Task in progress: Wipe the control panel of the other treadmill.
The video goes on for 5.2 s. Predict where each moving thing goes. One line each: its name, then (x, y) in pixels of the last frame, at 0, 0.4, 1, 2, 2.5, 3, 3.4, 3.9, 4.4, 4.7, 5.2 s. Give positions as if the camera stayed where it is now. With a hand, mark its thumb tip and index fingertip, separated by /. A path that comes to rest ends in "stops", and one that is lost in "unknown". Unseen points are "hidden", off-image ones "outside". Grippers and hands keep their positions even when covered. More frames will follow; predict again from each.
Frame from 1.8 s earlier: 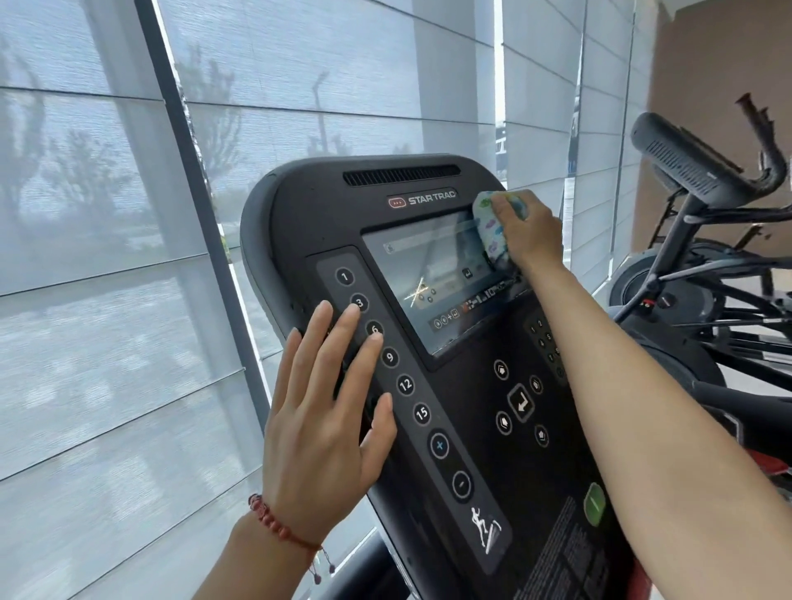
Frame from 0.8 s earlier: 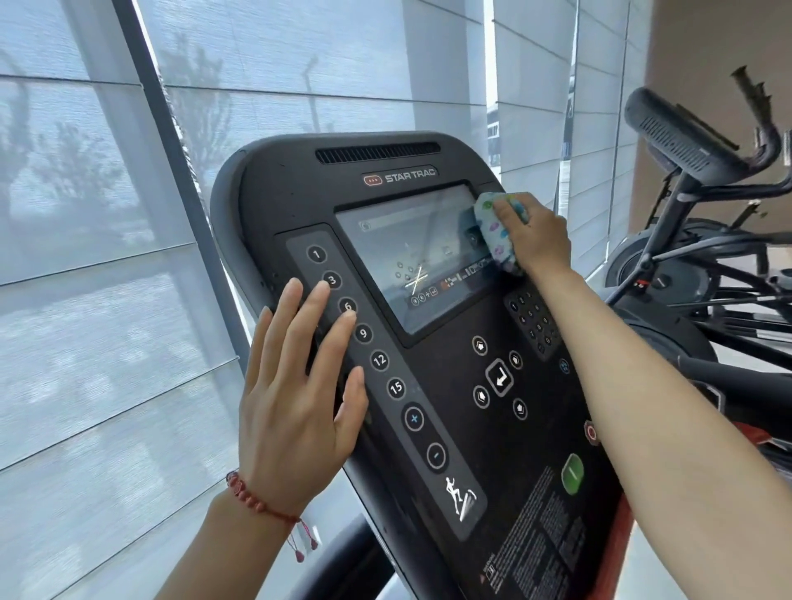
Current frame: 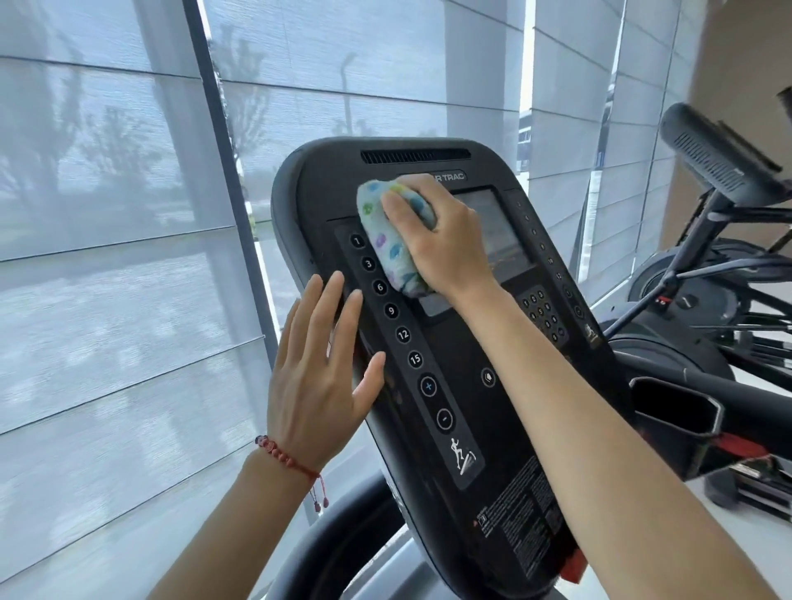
light blue polka-dot cloth: (392, 235) (401, 343) (415, 344) (456, 423) (525, 378) (531, 446) (571, 442) (577, 336) (528, 339) (548, 292) (539, 335)
left hand: (374, 337)/(350, 289) (368, 358)/(339, 306) (371, 360)/(344, 310) (398, 372)/(387, 328) (421, 390)/(406, 351) (428, 407)/(412, 367) (425, 406)/(415, 363) (427, 403)/(412, 360) stops
right hand: (384, 194)/(386, 197) (386, 309)/(388, 292) (407, 310)/(408, 300) (447, 393)/(449, 373) (516, 348)/(521, 344) (527, 416)/(528, 401) (571, 409)/(575, 402) (575, 306)/(577, 310) (521, 311)/(522, 310) (544, 262)/(546, 266) (537, 308)/(538, 305)

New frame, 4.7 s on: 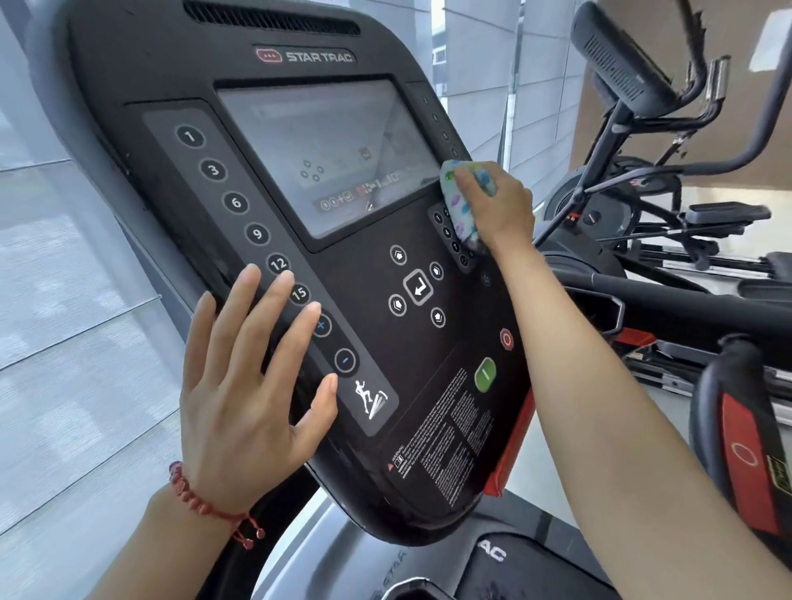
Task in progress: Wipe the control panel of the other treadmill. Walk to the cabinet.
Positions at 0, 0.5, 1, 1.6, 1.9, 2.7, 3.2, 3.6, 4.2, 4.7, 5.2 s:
light blue polka-dot cloth: (464, 203) (456, 252) (503, 220) (403, 76) (423, 103) (496, 252) (485, 307) (458, 454) hidden hidden hidden
left hand: (324, 346)/(302, 298) (323, 341)/(301, 291) (292, 299)/(277, 247) (291, 301)/(278, 252) (293, 301)/(276, 248) (292, 309)/(272, 261) (316, 442)/(281, 372) outside unknown
right hand: (457, 167)/(460, 173) (451, 220)/(453, 217) (506, 183)/(501, 205) (405, 28)/(409, 50) (428, 61)/(433, 98) (503, 213)/(501, 224) (492, 256)/(487, 266) (464, 387)/(452, 373) unknown

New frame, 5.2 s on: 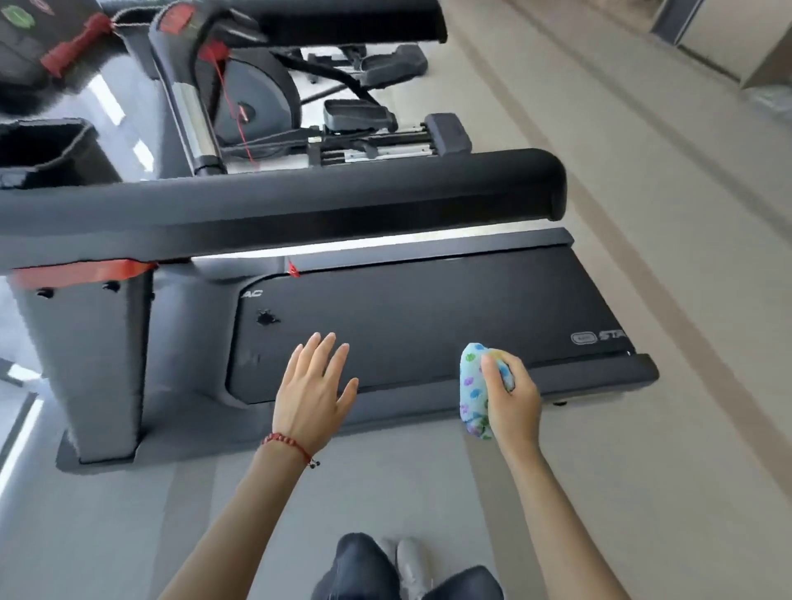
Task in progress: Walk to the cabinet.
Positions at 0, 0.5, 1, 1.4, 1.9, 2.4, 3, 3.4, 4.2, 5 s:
light blue polka-dot cloth: (479, 390) (620, 473) outside outside outside outside outside outside outside (737, 26)
left hand: (353, 375)/(339, 353) (504, 386)/(492, 363) (727, 412)/(704, 389) outside outside outside outside outside outside/(785, 79) (708, 13)/(686, 29)
right hand: (488, 356)/(484, 352) (650, 447)/(644, 443) outside outside outside outside outside outside outside (736, 17)/(733, 18)

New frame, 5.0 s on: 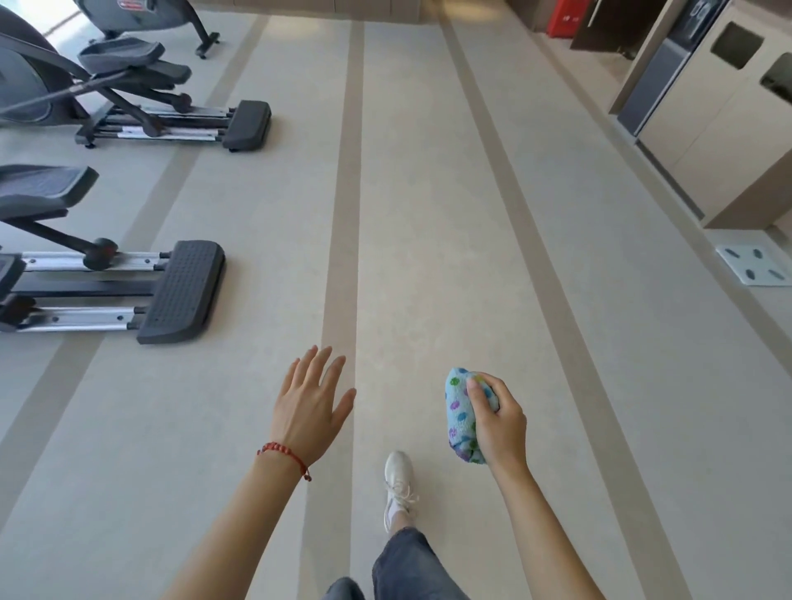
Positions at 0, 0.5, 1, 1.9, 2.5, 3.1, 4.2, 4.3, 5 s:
light blue polka-dot cloth: (467, 414) (461, 230) (439, 134) (467, 53) (468, 20) (496, 3) (558, 8) (566, 9) (638, 10)
left hand: (355, 377)/(338, 372) (385, 204)/(368, 214) (388, 109)/(377, 125) (432, 33)/(422, 47) (441, 0)/(434, 15) outside/(469, 2) outside/(552, 1) outside/(560, 3) outside/(628, 6)
right hand: (471, 379)/(466, 377) (463, 206)/(460, 206) (441, 118)/(441, 119) (469, 41)/(468, 43) (472, 11)/(471, 12) outside (567, 3)/(569, 6) (576, 4)/(578, 7) (648, 5)/(650, 8)

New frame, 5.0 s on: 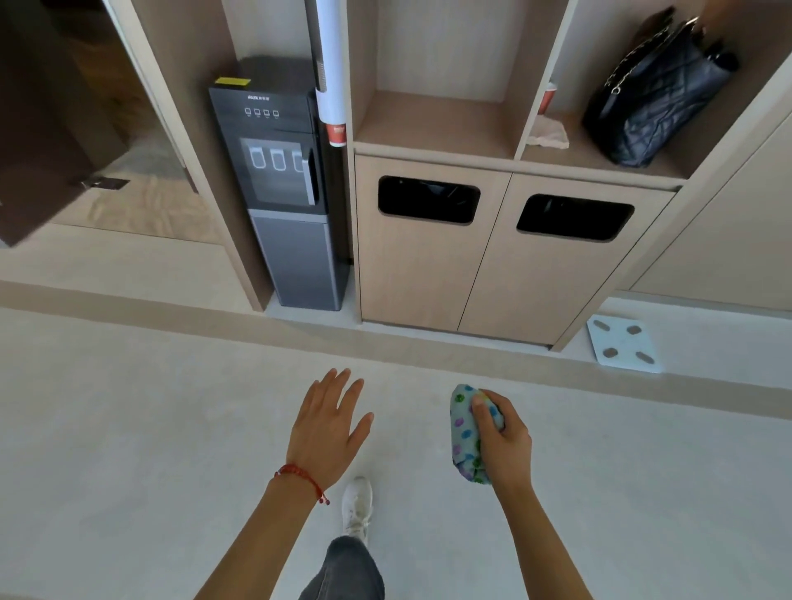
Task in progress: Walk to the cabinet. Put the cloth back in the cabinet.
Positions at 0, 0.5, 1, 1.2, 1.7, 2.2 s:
light blue polka-dot cloth: (470, 432) (453, 277) (479, 197) (486, 170) (478, 136) (473, 143)
left hand: (372, 400)/(356, 396) (381, 242)/(369, 252) (425, 172)/(413, 185) (435, 153)/(423, 164) (438, 134)/(430, 139) (432, 140)/(425, 146)
right hand: (479, 401)/(477, 393) (464, 255)/(463, 254) (484, 179)/(484, 179) (491, 153)/(491, 154) (481, 120)/(485, 124) (474, 129)/(484, 132)

